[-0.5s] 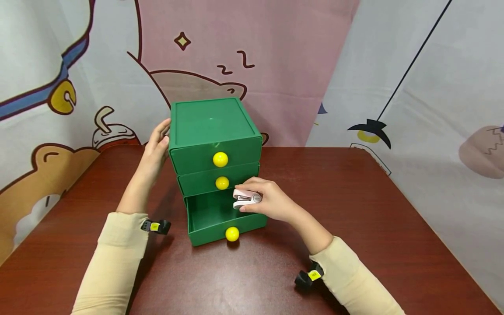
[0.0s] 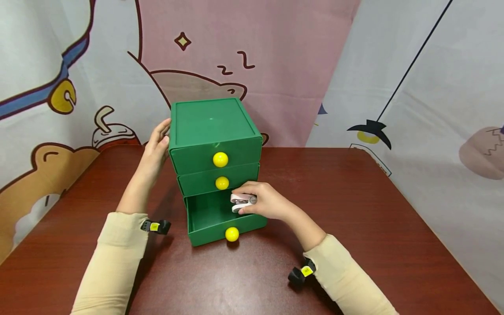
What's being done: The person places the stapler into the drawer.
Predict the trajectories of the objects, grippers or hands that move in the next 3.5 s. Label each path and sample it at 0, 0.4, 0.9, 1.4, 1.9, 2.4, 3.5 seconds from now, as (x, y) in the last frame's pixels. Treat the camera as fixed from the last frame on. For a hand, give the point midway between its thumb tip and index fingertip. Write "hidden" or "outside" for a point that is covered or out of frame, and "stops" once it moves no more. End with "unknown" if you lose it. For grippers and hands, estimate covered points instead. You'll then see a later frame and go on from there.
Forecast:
small pink and white stapler: (243, 202) (240, 206) (236, 212) stops
green drawer with yellow knob: (224, 222) (224, 222) (224, 222) (224, 222) (224, 222) (223, 223) (219, 204)
right hand: (240, 204) (239, 209) (239, 205) (242, 211) (240, 231) (235, 242) (228, 213)

